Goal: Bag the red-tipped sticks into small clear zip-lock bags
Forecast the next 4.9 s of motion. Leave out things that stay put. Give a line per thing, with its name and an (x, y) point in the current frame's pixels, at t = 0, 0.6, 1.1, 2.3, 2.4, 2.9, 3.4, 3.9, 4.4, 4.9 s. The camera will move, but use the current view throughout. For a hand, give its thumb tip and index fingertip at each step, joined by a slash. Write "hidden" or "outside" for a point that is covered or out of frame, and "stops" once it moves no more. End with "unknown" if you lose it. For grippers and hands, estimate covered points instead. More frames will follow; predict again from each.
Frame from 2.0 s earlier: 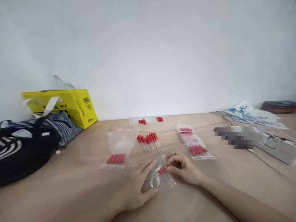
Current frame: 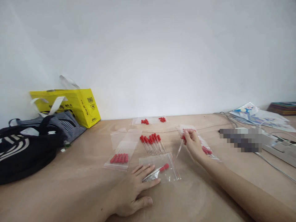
red-tipped stick: (181, 146) (175, 159) (162, 173) (158, 172) (158, 172) (158, 172) (158, 172) (158, 172) hidden hidden
red-tipped stick: (158, 143) (158, 143) (158, 143) (168, 138) (172, 138) (180, 155) (180, 152) (170, 157) (159, 168) (157, 169)
right hand: (185, 131)/(185, 133) (183, 147)/(183, 151) (170, 169)/(169, 172) (168, 136)/(167, 131) (173, 135)/(173, 128) (180, 149)/(184, 143) (182, 147)/(185, 143) (176, 151)/(176, 151) (168, 163)/(164, 167) (166, 168)/(165, 167)

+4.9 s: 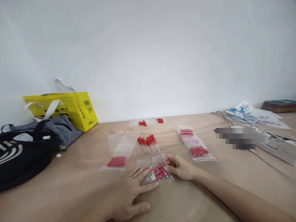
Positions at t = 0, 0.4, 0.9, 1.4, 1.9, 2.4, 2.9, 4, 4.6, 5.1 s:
red-tipped stick: (155, 144) (155, 144) (154, 143) (167, 140) (176, 158) (164, 171) (156, 174) (156, 178) stops
red-tipped stick: hidden (160, 145) (160, 145) (160, 145) (160, 145) (160, 145) (160, 145) (165, 140) (178, 151) (167, 154)
right hand: (164, 169)/(163, 169) (163, 144)/(165, 145) (150, 137)/(153, 139) (171, 128)/(169, 130) (182, 145)/(182, 147) (171, 165)/(171, 165) (165, 174)/(166, 173) (165, 133)/(164, 132) (181, 144)/(184, 145) (172, 149)/(176, 150)

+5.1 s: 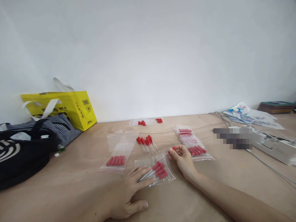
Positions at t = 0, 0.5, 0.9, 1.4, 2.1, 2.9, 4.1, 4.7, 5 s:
clear zip-lock bag: (154, 170) (154, 171) (154, 171) (154, 170) (154, 168) (174, 177) (167, 146) stops
red-tipped stick: (166, 153) (160, 158) (155, 167) (153, 167) hidden hidden hidden hidden hidden
left hand: (146, 207)/(156, 179) (146, 208)/(156, 181) (145, 207)/(155, 181) (146, 208)/(156, 180) (145, 208)/(156, 180) (146, 209)/(156, 184) (169, 157)/(169, 157) (165, 153)/(166, 154) (165, 151)/(164, 154)
right hand: (171, 148)/(175, 149) (165, 153)/(169, 156) (165, 164)/(165, 165) (163, 162)/(156, 165) (159, 159)/(161, 166) (179, 162)/(182, 163) (181, 152)/(178, 153) (176, 152)/(177, 153) (179, 152)/(179, 152)

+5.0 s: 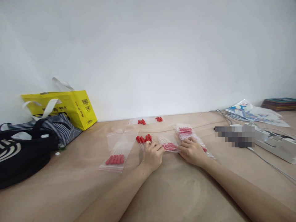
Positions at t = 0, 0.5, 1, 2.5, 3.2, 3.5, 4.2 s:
right hand: (179, 150)/(178, 151) (177, 150)/(179, 153) (179, 149)/(181, 154) (171, 150)/(173, 154) (168, 150)/(169, 153) (170, 150)/(172, 154) (174, 151)/(173, 153)

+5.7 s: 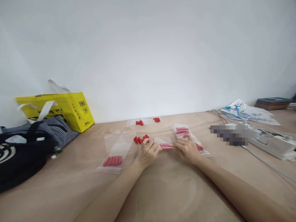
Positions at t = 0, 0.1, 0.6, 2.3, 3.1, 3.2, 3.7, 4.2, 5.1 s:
clear zip-lock bag: (163, 143) (164, 142) (171, 140) (191, 146) stops
left hand: (161, 146)/(158, 149) (161, 146)/(158, 149) (153, 160)/(154, 161) unknown
right hand: (176, 146)/(175, 149) (178, 144)/(177, 148) (178, 139)/(177, 141) (167, 158)/(164, 155) (164, 162)/(163, 163) (163, 168)/(161, 167) (162, 193)/(152, 179) (165, 200)/(150, 178) (146, 132)/(147, 136)

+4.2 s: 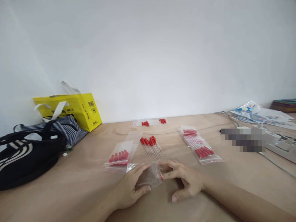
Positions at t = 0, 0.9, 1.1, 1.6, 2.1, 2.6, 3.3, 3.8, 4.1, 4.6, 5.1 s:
clear zip-lock bag: (149, 175) (149, 173) (149, 174) (154, 173) (159, 176) (161, 175) stops
red-tipped stick: (157, 144) (157, 144) (162, 139) (172, 158) (161, 174) (159, 175) stops
red-tipped stick: hidden hidden (157, 146) (157, 146) (157, 146) (157, 146) (158, 146) (180, 143) (182, 156) (164, 174) (161, 178)
left hand: (148, 189)/(151, 166) (149, 187)/(153, 168) (149, 186)/(153, 167) (153, 186)/(156, 166) (157, 189)/(158, 164) (145, 191)/(151, 172) (145, 192)/(150, 172) (145, 191)/(150, 172) (145, 191)/(151, 172) (148, 194)/(151, 171) (148, 194)/(154, 172)
right hand: (175, 205)/(159, 181) (153, 133)/(154, 137) (162, 127)/(163, 133) (179, 148)/(179, 151) (168, 171)/(168, 172) (170, 148)/(169, 151) (157, 137)/(157, 140) (185, 133)/(184, 138) (189, 146)/(188, 151) (172, 170)/(169, 174) (167, 148)/(166, 151)

